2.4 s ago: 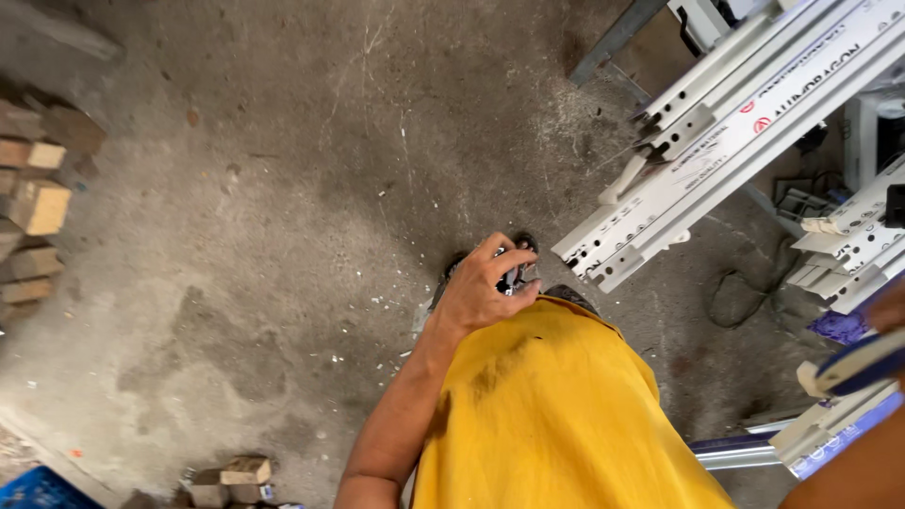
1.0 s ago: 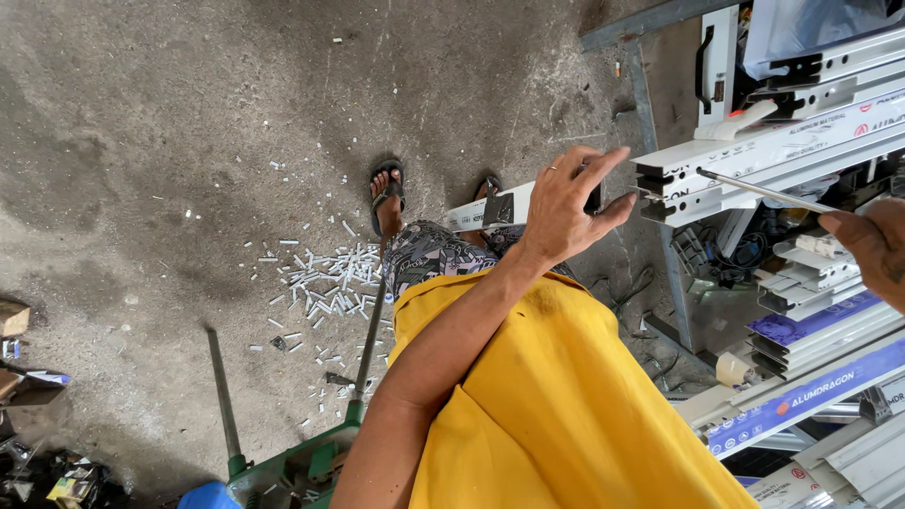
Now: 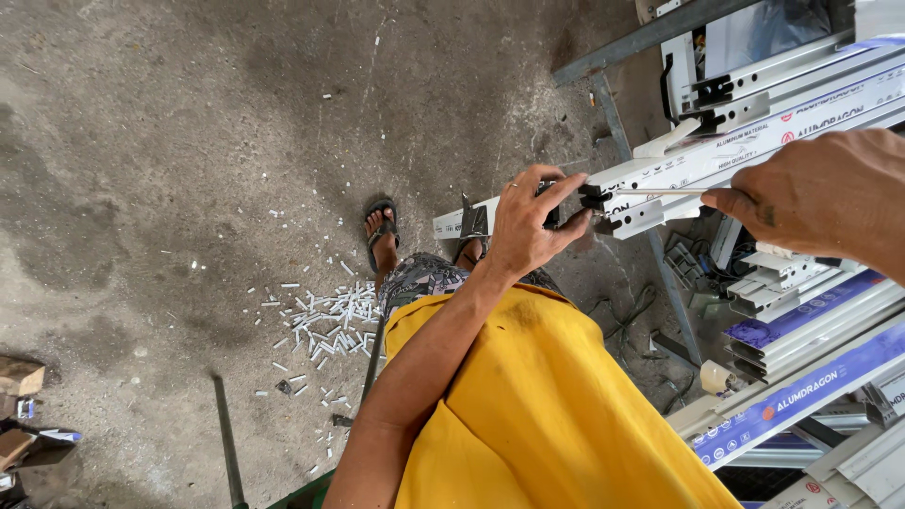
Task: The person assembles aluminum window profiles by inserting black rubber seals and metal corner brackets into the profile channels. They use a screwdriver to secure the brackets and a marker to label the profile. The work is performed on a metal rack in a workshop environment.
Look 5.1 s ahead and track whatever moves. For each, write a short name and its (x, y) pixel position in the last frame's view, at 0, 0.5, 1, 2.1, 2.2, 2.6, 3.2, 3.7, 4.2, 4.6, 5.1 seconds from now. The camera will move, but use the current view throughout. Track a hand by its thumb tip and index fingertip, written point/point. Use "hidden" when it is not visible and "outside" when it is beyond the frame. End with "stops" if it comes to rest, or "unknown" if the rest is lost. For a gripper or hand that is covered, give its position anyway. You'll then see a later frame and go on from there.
blue-handled screwdriver: (707, 191) (771, 203) (759, 260) (823, 351) (826, 360) (778, 359) (751, 322) (784, 262) (777, 289) (798, 313) (830, 266)
black plastic corner block: (594, 198) (584, 202) (604, 236) (788, 310) (792, 312) (746, 324) (739, 319) (740, 305) (765, 304) (784, 305) (781, 257)
black plastic corner block: hidden hidden (889, 249) (889, 249) (889, 249) (889, 249) (889, 249) (843, 260) (830, 275) (838, 268) (838, 268)
small black and metal fitting: (549, 206) (543, 213) (544, 245) (578, 287) (586, 288) (630, 312) (702, 318) (697, 301) (719, 303) (736, 301) (733, 256)
left hand: (587, 218)/(584, 177) (574, 222)/(569, 190) (571, 257)/(578, 224) (591, 299)/(605, 276) (597, 304)/(615, 281) (645, 335)/(654, 307) (709, 334)/(738, 306) (705, 314)/(728, 282) (729, 315)/(754, 285) (743, 317)/(780, 287) (749, 270)/(767, 240)
right hand: (720, 208)/(757, 205) (787, 233)/(808, 250) (692, 286)/(689, 259) (771, 331)/(795, 315) (776, 331)/(803, 316) (734, 347)/(746, 324) (730, 339)/(721, 303) (766, 263)/(759, 278) (762, 285)/(746, 313) (773, 308)/(763, 309) (799, 265)/(812, 265)

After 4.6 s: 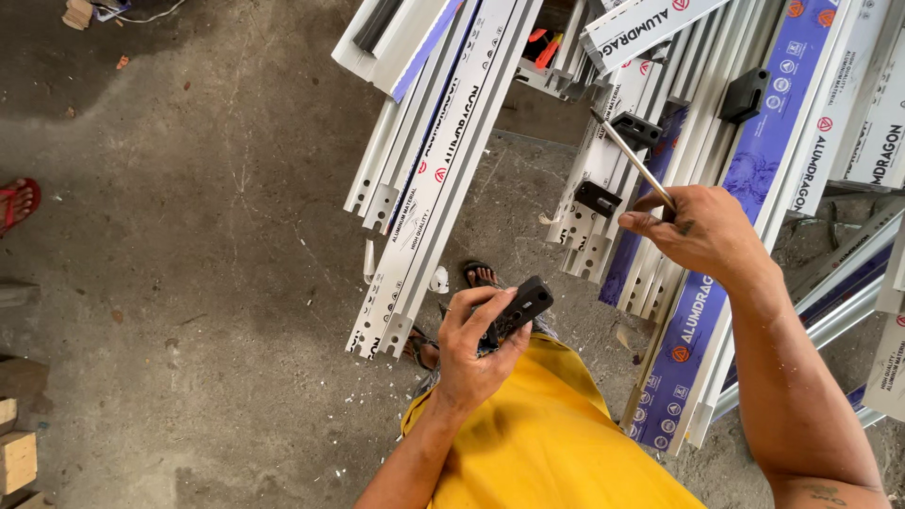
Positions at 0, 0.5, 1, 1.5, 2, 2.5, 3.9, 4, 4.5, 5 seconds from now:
blue-handled screwdriver: (662, 195) (647, 122) (709, 91) (812, 158) (824, 198) (558, 307) (390, 446) (393, 439) (414, 418) (413, 430)
black plastic corner block: (523, 305) (519, 237) (575, 127) (610, 135) (594, 125) stops
black plastic corner block: (635, 131) (635, 131) (664, 73) (729, 139) (723, 195) (437, 396) outside outside outside outside
small black and metal fitting: (486, 336) (489, 270) (538, 141) (569, 137) (531, 156) (442, 354) (288, 506) (291, 506) (286, 504) (318, 472)
left hand: (526, 324)/(513, 288) (522, 258)/(506, 226) (564, 152)/(559, 120) (594, 158)/(604, 117) (563, 156)/(566, 108) (491, 372)/(459, 293) (319, 492)/(284, 472) (320, 493)/(286, 472) (312, 494)/(273, 455) (349, 481)/(307, 413)
right hand: (623, 224)/(637, 215) (611, 159)/(641, 130) (655, 127)/(661, 106) (721, 189)/(740, 152) (724, 224)/(720, 181) (548, 330)/(518, 319) (358, 474)/(349, 421) (359, 468)/(350, 413) (368, 441)/(372, 407) (375, 431)/(372, 396)

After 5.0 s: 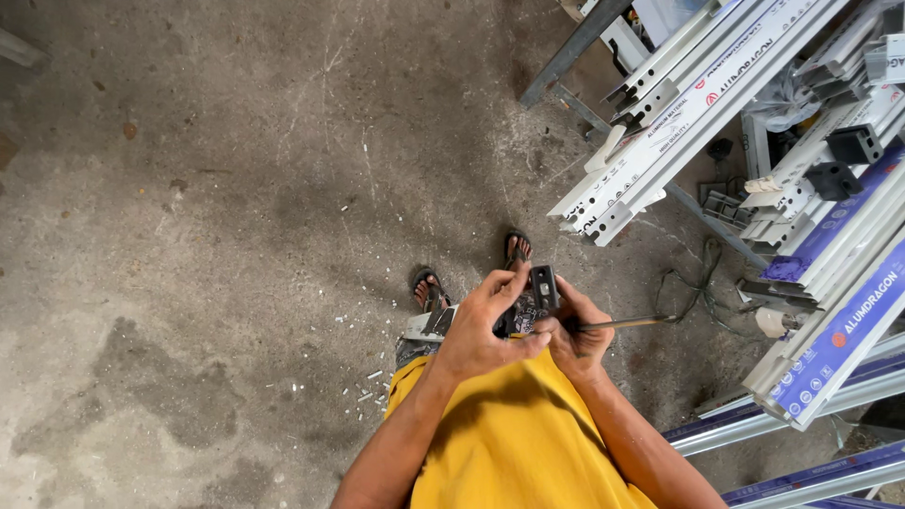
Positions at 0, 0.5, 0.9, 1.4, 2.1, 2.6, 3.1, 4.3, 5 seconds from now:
blue-handled screwdriver: (597, 327) (595, 308) (621, 311) (622, 310) (639, 300) (643, 303) (642, 298) (665, 272) (604, 193)
black plastic corner block: (544, 288) (527, 251) (546, 232) stops
small black and metal fitting: (509, 322) (507, 268) (522, 258) (526, 252) (521, 259) (521, 256) (521, 256) (517, 260) (537, 255)
left hand: (545, 341)/(531, 259) (532, 264)/(516, 239) (544, 253)/(533, 228) (551, 248)/(533, 223) (551, 247)/(537, 216) (548, 239)/(533, 220) (551, 245)/(533, 221) (551, 253)/(532, 223) (557, 252)/(536, 219)
right hand: (541, 318)/(558, 284) (564, 294)/(557, 276) (585, 296)/(577, 288) (583, 298)/(577, 289) (607, 285)/(597, 280) (622, 290)/(607, 294) (620, 287)/(609, 294) (615, 258)/(625, 234) (584, 225)/(567, 186)

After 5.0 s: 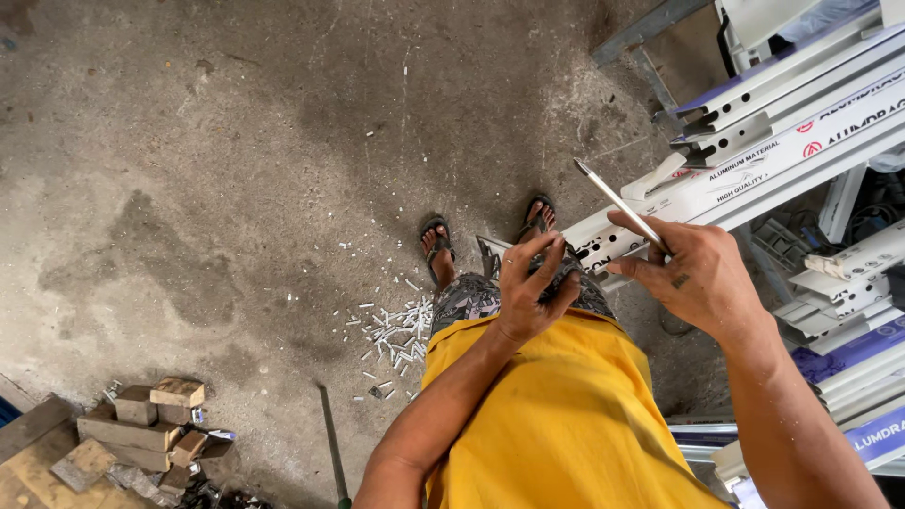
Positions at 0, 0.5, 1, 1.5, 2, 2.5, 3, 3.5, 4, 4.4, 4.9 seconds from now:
blue-handled screwdriver: (653, 238) (681, 244) (512, 330) (525, 310) (653, 369) (648, 363) (698, 314) (661, 230) (653, 239) (650, 231) (663, 243)
short white aluminum profile with black patch: (491, 256) (485, 307) (479, 366) (467, 317) (468, 245) (489, 219) (491, 221) (491, 222) (496, 212) (499, 216) (504, 208)
long white aluminum profile: (749, 181) (749, 181) (749, 181) (749, 181) (749, 181) (749, 181) (749, 181) (731, 182) (720, 182) (719, 179) (766, 135)
small black and metal fitting: (552, 274) (519, 286) hidden hidden hidden hidden hidden hidden hidden hidden hidden
left hand: (575, 274)/(564, 238) (565, 285)/(503, 236) (501, 406)/(426, 347) (464, 347)/(446, 301) (509, 278)/(513, 240) (524, 251)/(538, 217) (534, 257)/(542, 221) (539, 255)/(545, 221) (544, 249)/(558, 211) (553, 248)/(569, 206) (545, 246)/(555, 205)
right hand: (616, 267)/(613, 214) (625, 278)/(634, 220) (504, 383)/(472, 323) (489, 331)/(488, 297) (621, 355)/(610, 326) (619, 342)/(621, 333) (661, 283)/(647, 280) (621, 220)/(614, 216) (608, 232)/(600, 228) (603, 231)/(595, 224) (601, 248)/(592, 236)

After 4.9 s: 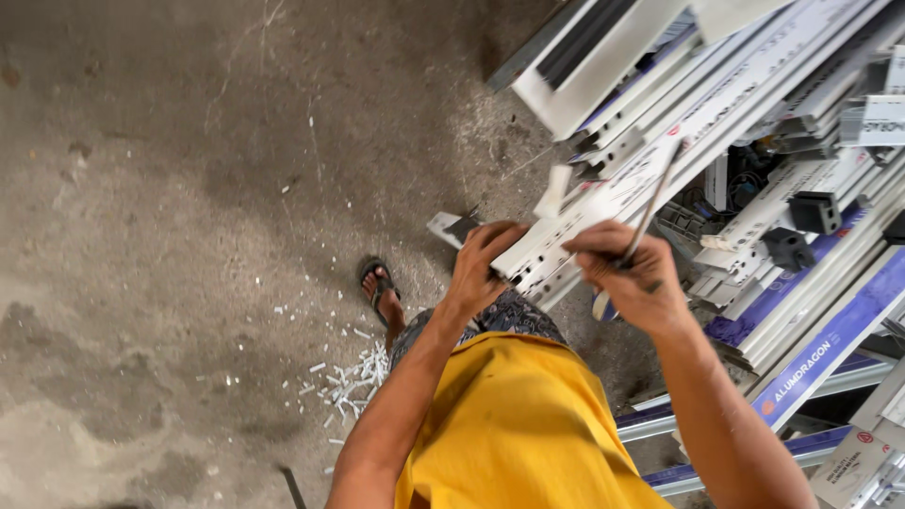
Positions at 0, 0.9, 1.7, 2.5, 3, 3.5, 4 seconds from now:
blue-handled screwdriver: (633, 243) (642, 262) (581, 261) (641, 377) (774, 310) (752, 312) (757, 310)
long white aluminum profile: (693, 134) (670, 161) (673, 153) (698, 144) stops
left hand: (519, 266)/(522, 226) (519, 278)/(515, 238) (528, 277)/(520, 240) (530, 272)/(534, 237) (536, 259)/(536, 225) (537, 256)/(541, 224) (539, 254)/(543, 221)
right hand: (579, 259)/(569, 249) (588, 283)/(583, 270) (548, 281)/(546, 272) (634, 444)/(657, 387) (855, 376)/(834, 319) (823, 375)/(791, 312) (820, 368)/(787, 302)

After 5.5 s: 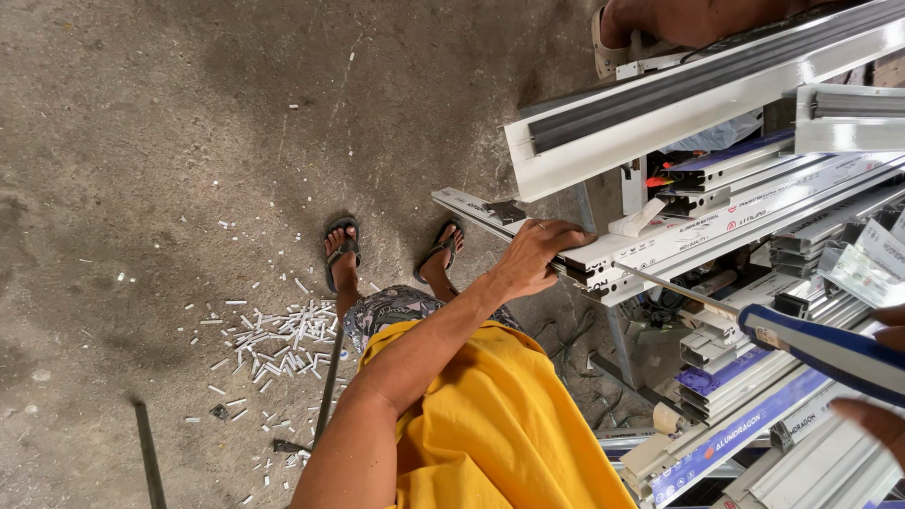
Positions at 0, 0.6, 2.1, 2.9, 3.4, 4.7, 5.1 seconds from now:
blue-handled screwdriver: (749, 318) (780, 290) (754, 313) (751, 306) (750, 301) (733, 311) (737, 308)
short white aluminum profile with black patch: (509, 223) (511, 220) (524, 241) hidden hidden hidden hidden
right hand: (820, 395)/(841, 354) (856, 344)/(870, 322) (839, 385)/(868, 347) (825, 379)/(853, 341) (822, 367)/(847, 335) (800, 378)/(808, 325) (796, 361)/(777, 312)

